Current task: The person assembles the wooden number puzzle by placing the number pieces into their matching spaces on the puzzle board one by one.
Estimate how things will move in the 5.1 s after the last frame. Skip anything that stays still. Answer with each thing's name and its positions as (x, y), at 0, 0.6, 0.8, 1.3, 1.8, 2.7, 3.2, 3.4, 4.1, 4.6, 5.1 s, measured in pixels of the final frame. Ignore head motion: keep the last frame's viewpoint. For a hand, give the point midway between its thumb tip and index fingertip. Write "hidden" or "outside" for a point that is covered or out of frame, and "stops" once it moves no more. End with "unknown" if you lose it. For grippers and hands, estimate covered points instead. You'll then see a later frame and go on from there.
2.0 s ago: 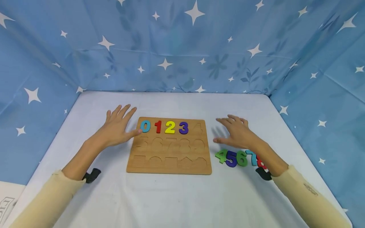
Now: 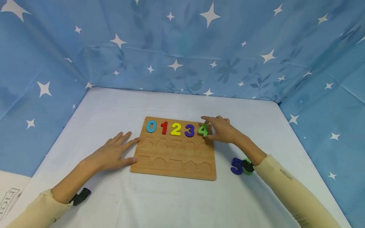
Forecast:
purple wooden number 5: (237, 167) (237, 167) (237, 167) (237, 167) (237, 167) (237, 167) (237, 167) (236, 165) (209, 135) (159, 135) (148, 143)
right hand: (206, 128) (207, 130) (207, 132) (207, 134) (207, 131) (241, 168) (241, 168) (241, 167) (212, 137) (162, 136) (150, 144)

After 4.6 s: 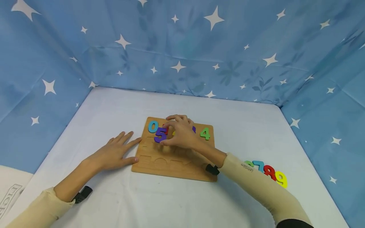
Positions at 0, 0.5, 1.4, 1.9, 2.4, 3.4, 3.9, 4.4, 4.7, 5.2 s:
purple wooden number 5: (161, 135) (150, 143) stops
green wooden number 6: (249, 164) (249, 164) (249, 164) (249, 164) (249, 164) (249, 164) (244, 166) (211, 136) (180, 136) (166, 149)
right hand: (164, 137) (152, 144) (151, 144) (151, 145) (154, 142) (252, 162) (250, 168) (216, 137) (184, 136) (168, 149)

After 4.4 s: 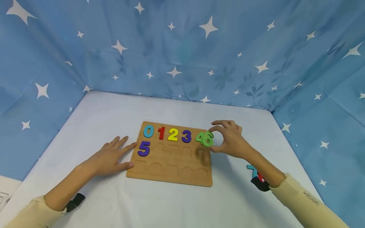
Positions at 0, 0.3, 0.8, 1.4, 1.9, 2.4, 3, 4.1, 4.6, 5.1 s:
green wooden number 6: (208, 139) (176, 139) (162, 152) (159, 154) stops
light blue wooden number 7: (253, 170) (253, 170) (253, 170) (253, 170) (253, 170) (253, 170) (253, 170) (225, 146) (181, 146) (174, 152)
right hand: (212, 141) (180, 139) (164, 153) (161, 156) (160, 155) (197, 134) (251, 170) (227, 150) (182, 150) (173, 155)

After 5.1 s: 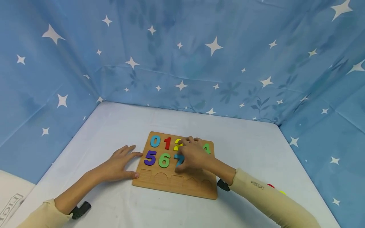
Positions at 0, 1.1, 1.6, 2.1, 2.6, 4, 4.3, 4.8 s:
red wooden number 8: (271, 186) (271, 186) (271, 186) (271, 186) (269, 189) (203, 158) (194, 160) (192, 163)
right hand: (178, 164) (193, 156) (259, 176) (277, 193) (273, 192) (204, 160) (195, 161) (193, 164)

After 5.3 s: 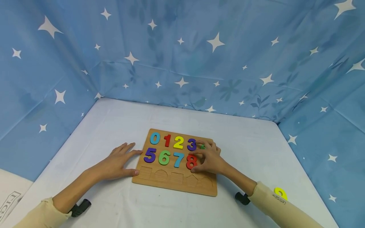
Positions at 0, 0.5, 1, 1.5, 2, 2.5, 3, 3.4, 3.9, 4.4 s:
yellow wooden number 9: (281, 193) (281, 193) (281, 193) (281, 193) (281, 193) (280, 194) (271, 178) (231, 164) (210, 167) (208, 166)
right hand: (193, 163) (192, 162) (215, 153) (264, 178) (284, 197) (283, 197) (272, 179) (232, 164) (209, 166) (207, 166)

